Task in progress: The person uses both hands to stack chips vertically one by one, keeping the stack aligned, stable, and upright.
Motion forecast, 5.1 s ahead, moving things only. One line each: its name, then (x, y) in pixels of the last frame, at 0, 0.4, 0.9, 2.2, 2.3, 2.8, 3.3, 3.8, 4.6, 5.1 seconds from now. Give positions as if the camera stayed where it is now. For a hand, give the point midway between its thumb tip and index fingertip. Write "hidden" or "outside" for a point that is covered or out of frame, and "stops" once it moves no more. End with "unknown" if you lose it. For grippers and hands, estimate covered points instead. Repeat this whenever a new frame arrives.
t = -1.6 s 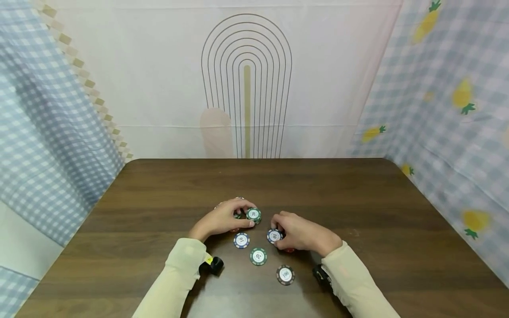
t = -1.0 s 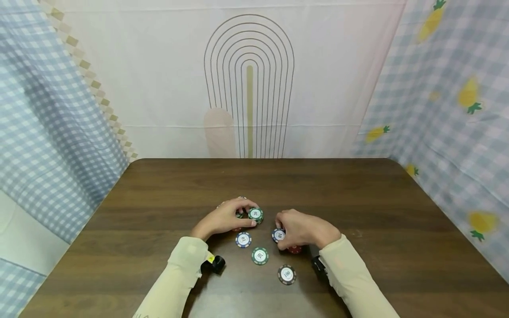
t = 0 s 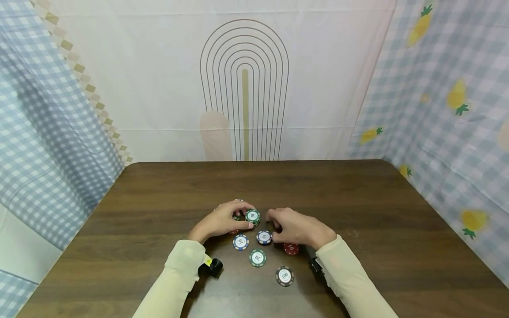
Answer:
blue and white poker chip: (264, 237) (263, 238) (265, 233) (255, 216) stops
red poker chip: (291, 249) (291, 249) (291, 249) (291, 249) (291, 249) (291, 249) (291, 249) (291, 249) (290, 242) (284, 235)
right hand: (272, 230) (265, 238) (266, 235) (259, 216) (259, 216) (261, 218) (270, 225) (286, 245) (291, 243) (285, 238)

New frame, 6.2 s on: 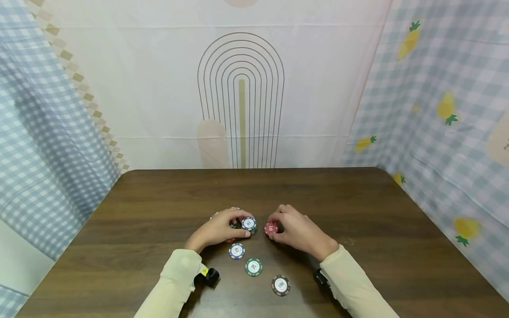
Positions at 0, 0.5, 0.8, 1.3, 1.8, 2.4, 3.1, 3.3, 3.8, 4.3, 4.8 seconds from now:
red poker chip: (271, 228) (259, 222) (255, 223) (252, 222) (250, 222) stops
right hand: (271, 229) (258, 224) (254, 223) (253, 222) (252, 222) (255, 225) (255, 225) (255, 224) (256, 225) (266, 234) (277, 261)

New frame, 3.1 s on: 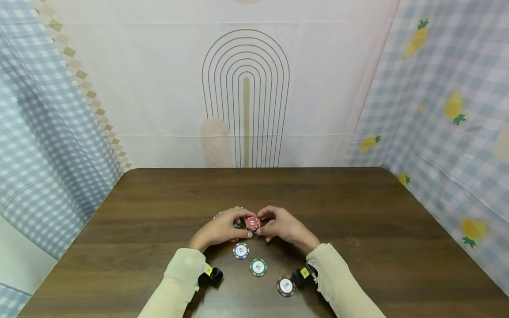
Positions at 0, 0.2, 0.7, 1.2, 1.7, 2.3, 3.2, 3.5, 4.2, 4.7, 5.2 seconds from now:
brown and white poker chip: (285, 285) (285, 285) (285, 285) (285, 285) (285, 285) (285, 286) (286, 280) (286, 274) (274, 258) (262, 244) (263, 222)
left hand: (257, 226) (255, 225) (255, 225) (254, 226) (254, 226) (252, 224) (248, 219) stops
right hand: (259, 225) (259, 223) (260, 225) (270, 234) (281, 262) (284, 289) (288, 283) (286, 276) (273, 261) (263, 244) (262, 224)

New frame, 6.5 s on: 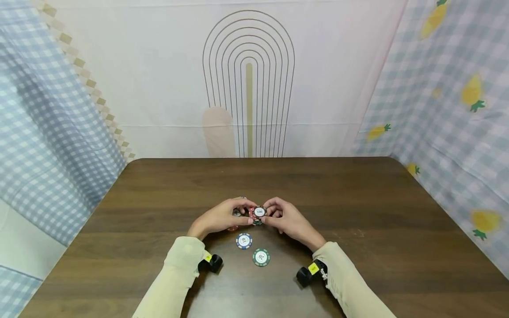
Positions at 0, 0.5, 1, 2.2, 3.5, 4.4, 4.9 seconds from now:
left hand: (258, 214) (259, 215) (259, 214) (254, 208) (256, 232) (265, 258) (258, 251)

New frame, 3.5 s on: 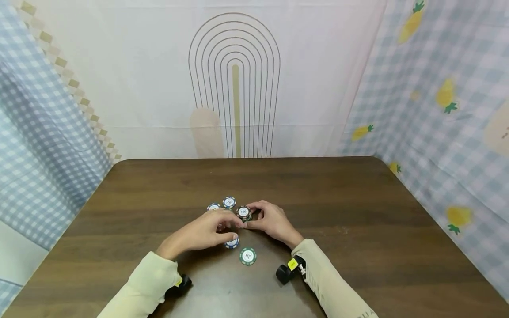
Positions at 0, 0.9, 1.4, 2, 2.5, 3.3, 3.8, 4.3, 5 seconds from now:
green and white poker chip: (247, 256) (248, 256) (243, 249) (236, 232) (233, 219) (233, 208) (236, 209) (239, 210) (242, 210)
left hand: (242, 231) (251, 256) (244, 250) (238, 234) (236, 221) (236, 209) (239, 210) stops

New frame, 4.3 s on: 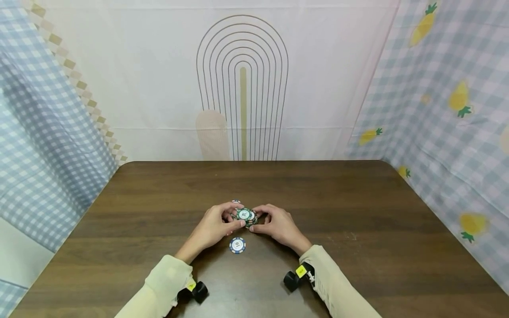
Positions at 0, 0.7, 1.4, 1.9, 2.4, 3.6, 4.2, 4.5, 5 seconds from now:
red poker chip: (227, 231) (227, 231) (227, 231) (227, 229) (229, 229) (228, 220) (232, 209) (236, 210) (239, 210)
left hand: (246, 215) (245, 217) (237, 220) (231, 230) (233, 231) (233, 221) (238, 209) (242, 211) (245, 211)

